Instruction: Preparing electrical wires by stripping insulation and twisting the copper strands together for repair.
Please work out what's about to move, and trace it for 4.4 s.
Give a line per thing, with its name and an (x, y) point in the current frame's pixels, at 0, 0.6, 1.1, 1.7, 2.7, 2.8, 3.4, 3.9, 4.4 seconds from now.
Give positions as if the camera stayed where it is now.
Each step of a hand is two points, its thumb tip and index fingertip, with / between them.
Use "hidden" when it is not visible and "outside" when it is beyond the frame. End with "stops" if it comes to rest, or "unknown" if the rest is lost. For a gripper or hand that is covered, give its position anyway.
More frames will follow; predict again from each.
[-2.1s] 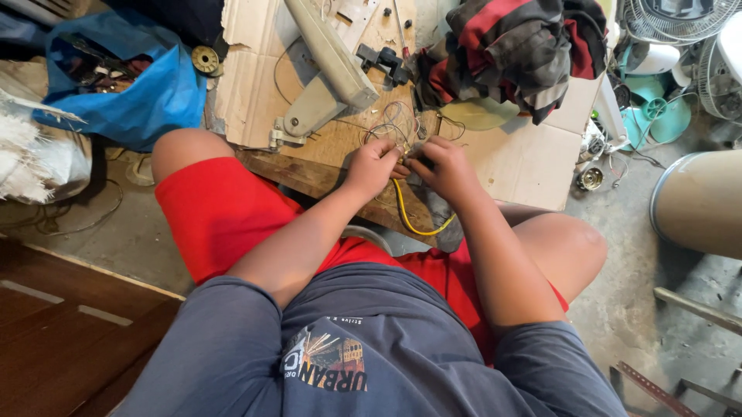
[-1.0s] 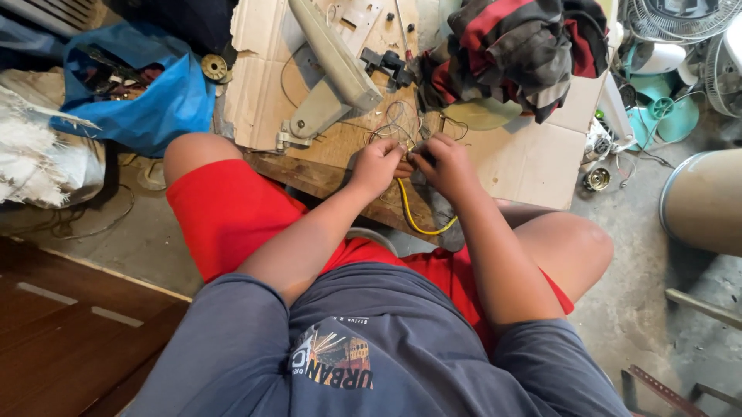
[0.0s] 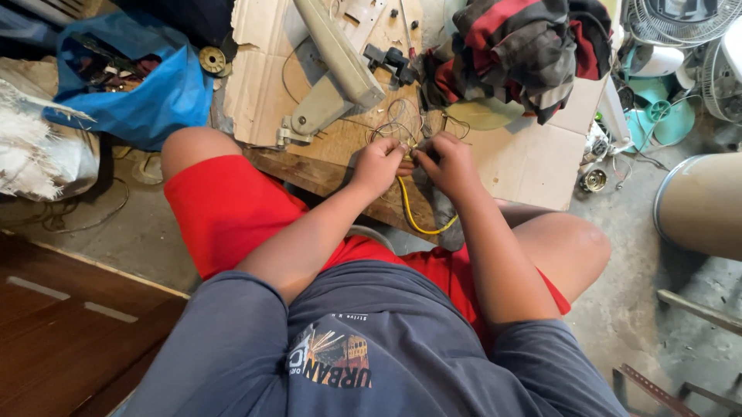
left hand: (413, 150)/(414, 152) (405, 143)/(408, 148) (416, 149)/(413, 145) (424, 158)/(398, 135) (428, 164)/(422, 156) (427, 162)/(422, 155) (422, 163)/(418, 151) (416, 159)/(414, 149) (413, 160)/(412, 152)
right hand: (415, 154)/(426, 155) (446, 131)/(449, 125) (463, 140)/(459, 133) (430, 156)/(431, 149) (434, 156)/(433, 153) (435, 157)/(434, 153) (435, 152)/(432, 148) (440, 149)/(443, 133) (432, 160)/(426, 155)

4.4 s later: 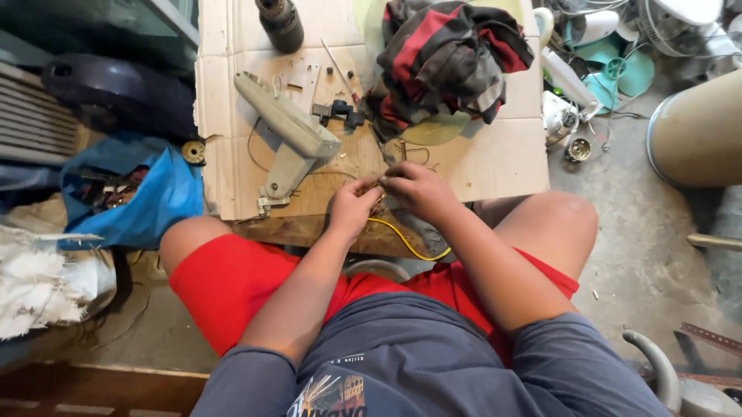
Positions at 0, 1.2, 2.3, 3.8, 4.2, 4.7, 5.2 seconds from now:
wire bundle with yellow sleeve: (393, 229) (397, 229) (393, 228) (391, 224) (386, 204) (390, 190) (388, 193)
small metal cutter: hidden (412, 180) (410, 179) (405, 165) (433, 149) (475, 131) (472, 134)
left hand: (381, 191)/(379, 183) (384, 190)/(384, 186) (381, 186)/(375, 194) (390, 194)/(385, 189) (343, 184)/(342, 182) (291, 147)/(290, 147) (329, 170)/(319, 164)
right hand: (392, 188)/(385, 186) (399, 182)/(399, 179) (395, 186)/(394, 174) (396, 172)/(404, 178) (423, 153)/(422, 154) (458, 141)/(458, 129) (453, 133)/(451, 128)

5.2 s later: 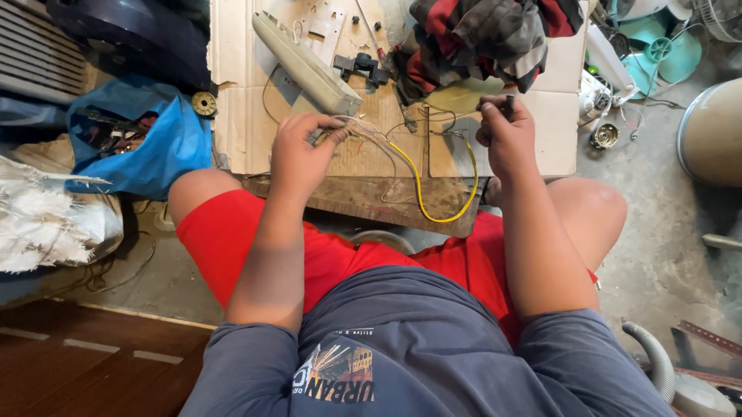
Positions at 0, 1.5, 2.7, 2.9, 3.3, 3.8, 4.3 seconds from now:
wire bundle with yellow sleeve: (412, 164) (414, 194) (416, 194) (414, 189) (410, 183) (411, 191) (412, 194)
small metal cutter: (508, 108) (449, 142) (446, 137) (460, 122) (475, 112) hidden hidden
left hand: (351, 134)/(341, 127) (413, 177)/(414, 167) (411, 177)/(414, 169) (409, 166)/(409, 152) (392, 154)/(383, 143) (403, 166)/(399, 151) (402, 169)/(386, 139)
right hand: (487, 106)/(486, 100) (429, 153)/(435, 148) (425, 150)/(427, 113) (442, 131)/(445, 108) (472, 117)/(469, 112) (404, 156)/(406, 149) (406, 154)/(410, 149)

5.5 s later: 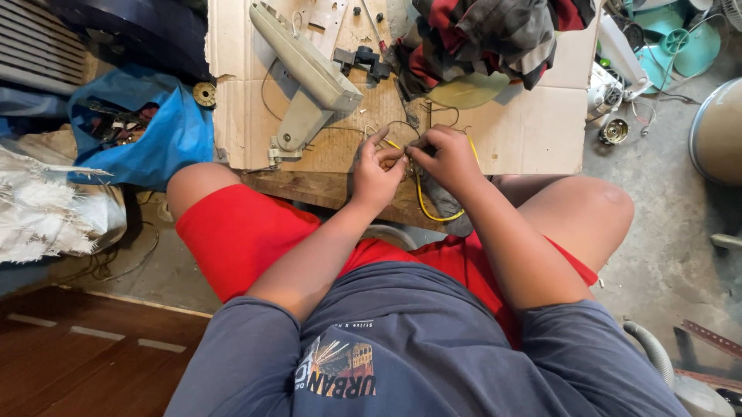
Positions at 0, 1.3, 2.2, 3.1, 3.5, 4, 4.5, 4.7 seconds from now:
right hand: (411, 153)/(421, 150) (415, 146)/(420, 145) (423, 144)/(430, 147) (415, 148)/(425, 153) (418, 146)/(426, 149) (416, 150)/(425, 154) (426, 148)/(430, 147) (425, 148)/(429, 149)

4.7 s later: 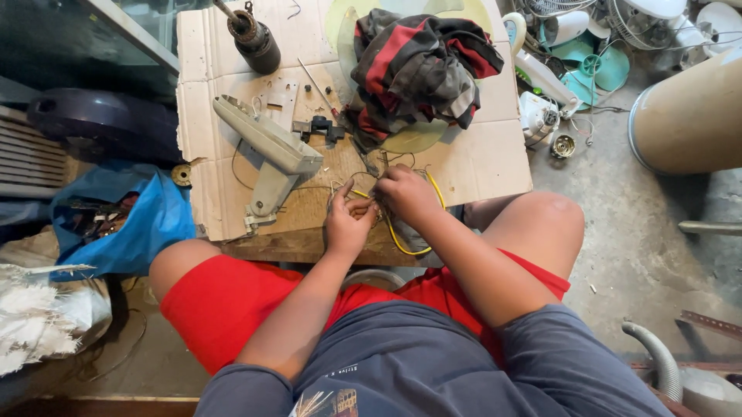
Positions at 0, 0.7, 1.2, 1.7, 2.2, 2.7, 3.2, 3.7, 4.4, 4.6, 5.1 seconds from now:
left hand: (374, 208)/(350, 184) (373, 210)/(350, 183) (374, 208)/(349, 183) (372, 208)/(347, 183) (370, 205)/(344, 180) (375, 210)/(350, 180) (375, 205)/(359, 179) (373, 203)/(350, 175) (369, 199)/(351, 188) (367, 197)/(353, 190) (369, 198)/(367, 193)
right hand: (381, 191)/(384, 191) (373, 198)/(380, 197) (377, 195)/(380, 193) (386, 182)/(385, 179) (381, 180)/(382, 174) (376, 189)/(377, 183) (377, 192)/(379, 186) (377, 192)/(376, 187) (378, 187)/(375, 184) stops

